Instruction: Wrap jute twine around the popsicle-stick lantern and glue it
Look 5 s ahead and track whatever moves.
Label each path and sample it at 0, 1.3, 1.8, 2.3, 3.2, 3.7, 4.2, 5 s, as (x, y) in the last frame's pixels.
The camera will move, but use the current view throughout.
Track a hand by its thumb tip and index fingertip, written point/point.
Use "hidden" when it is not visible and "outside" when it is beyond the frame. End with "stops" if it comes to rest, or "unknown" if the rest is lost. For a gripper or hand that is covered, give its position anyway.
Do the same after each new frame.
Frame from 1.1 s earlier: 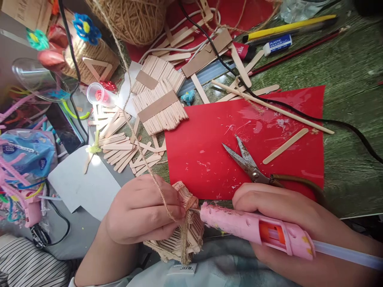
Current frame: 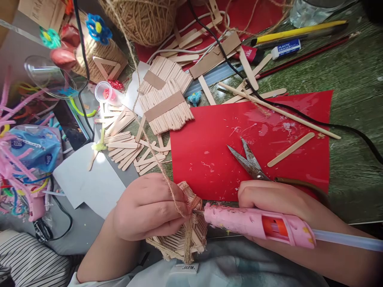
popsicle-stick lantern: (183, 227) (187, 228) (192, 230) (192, 224) (180, 251) (172, 241) (157, 254) (177, 221)
pink hot glue gun: (260, 225) hidden (341, 145) (336, 147) stops
jute twine strand: (169, 190) (165, 196) (167, 195) (166, 196) (171, 200) (161, 209) (130, 228) (132, 225)
left hand: (185, 216)/(192, 217) (191, 224)/(192, 221) (192, 224)/(194, 223) (195, 225)/(193, 222) (186, 230)/(191, 240) (176, 228)/(179, 234) (153, 234)/(151, 251) (168, 241)/(168, 265)

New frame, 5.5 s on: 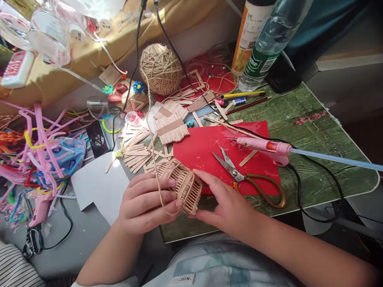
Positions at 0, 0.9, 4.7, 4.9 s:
pink hot glue gun: (265, 147) (265, 147) (198, 146) (196, 148)
jute twine strand: (159, 190) (163, 192) (172, 192) (172, 191)
left hand: (175, 203)/(176, 208) (175, 209)/(174, 215) (179, 213)/(184, 218) (178, 212)/(183, 218)
right hand: (190, 216)/(191, 172) (188, 222)/(187, 169) (206, 165)/(208, 154) (205, 165)/(204, 160)

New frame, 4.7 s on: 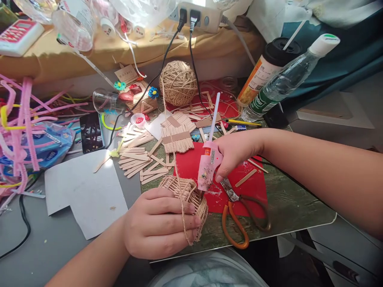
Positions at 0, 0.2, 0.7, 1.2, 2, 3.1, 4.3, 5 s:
pink hot glue gun: (209, 163) (208, 165) (206, 166) (205, 167) (208, 160) (262, 174) stops
jute twine strand: (182, 207) (182, 206) (181, 206) (180, 205) (180, 205) (165, 184) (171, 200) (166, 193)
left hand: (190, 231)/(194, 237) (189, 230)/(192, 237) (188, 228)/(191, 236) (189, 228)/(192, 236) (190, 227)/(192, 234) (178, 205)/(183, 207) (188, 222)/(188, 220) (184, 218)/(184, 212)

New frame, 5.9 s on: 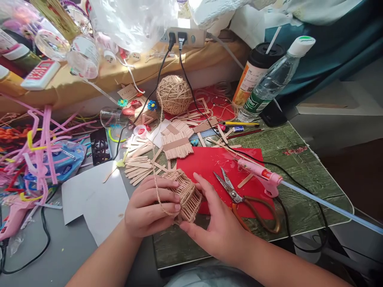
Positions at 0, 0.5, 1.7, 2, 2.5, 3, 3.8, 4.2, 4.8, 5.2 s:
popsicle-stick lantern: (185, 196) (185, 197) (184, 196) (183, 196) (178, 207) (176, 208) (178, 209) (179, 210) (172, 212) (170, 213)
jute twine strand: (157, 191) (156, 189) (157, 191) (158, 185) (172, 177) stops
left hand: (175, 212)/(178, 209) (176, 212)/(177, 209) (176, 211)/(178, 208) (176, 203)/(178, 201) (180, 191)/(183, 191) (180, 188)/(184, 188) (179, 186)/(183, 187) stops
right hand: (183, 224)/(194, 178) (183, 225)/(187, 181) (182, 230)/(188, 182) (182, 225)/(185, 183) (184, 212)/(181, 192) (208, 207)/(199, 205) (203, 212)/(198, 194) (251, 224)/(252, 211) (240, 230)/(247, 217) (248, 229)/(255, 214)

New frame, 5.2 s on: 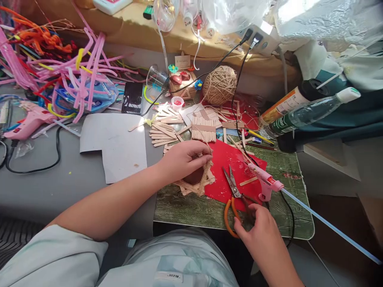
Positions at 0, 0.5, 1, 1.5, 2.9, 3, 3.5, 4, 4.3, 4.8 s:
jute twine strand: (209, 149) (211, 151) (211, 151) (211, 150) (215, 171) (217, 172) (218, 177) (218, 177) (218, 178) (211, 170)
orange-handled scissors: (236, 192) (239, 191) (246, 195) (235, 192) stops
left hand: (209, 158)/(211, 159) (210, 159)/(211, 161) (211, 161)/(212, 164) (214, 165)/(214, 167) (202, 163)/(205, 162) (202, 163)/(205, 161) (204, 162)/(211, 163) (205, 166)/(214, 174) (207, 172)/(214, 177) (202, 168)/(211, 171)
right hand: (238, 216)/(247, 207) (241, 212)/(252, 197) (241, 213)/(255, 200) (241, 201)/(241, 188) (216, 190)/(214, 193) (218, 193)/(216, 198) (218, 199)/(214, 202) (218, 194)/(213, 201) (216, 195)/(211, 202) (212, 187)/(207, 180)

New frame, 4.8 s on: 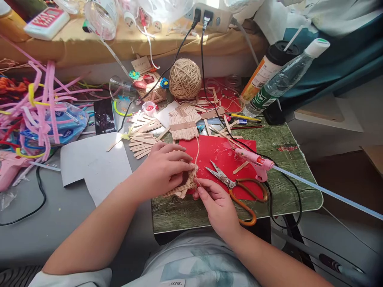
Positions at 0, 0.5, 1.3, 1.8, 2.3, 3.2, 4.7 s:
popsicle-stick lantern: (181, 180) (174, 176) (176, 179) (177, 179) (174, 179) stops
jute twine strand: (195, 169) (192, 165) (193, 167) (192, 169) (193, 168) (193, 167) (205, 172)
left hand: (184, 170)/(194, 170) (168, 150)/(177, 151) (181, 166)/(183, 166) (182, 167)/(182, 160) (177, 155)/(181, 156) (167, 140)/(166, 137) (167, 139)/(173, 138)
right hand: (198, 187)/(194, 180) (198, 187)/(194, 180) (199, 189)/(197, 180) (198, 188)/(195, 180) (198, 188)/(195, 180) (197, 190)/(194, 181) (227, 183)/(224, 172)

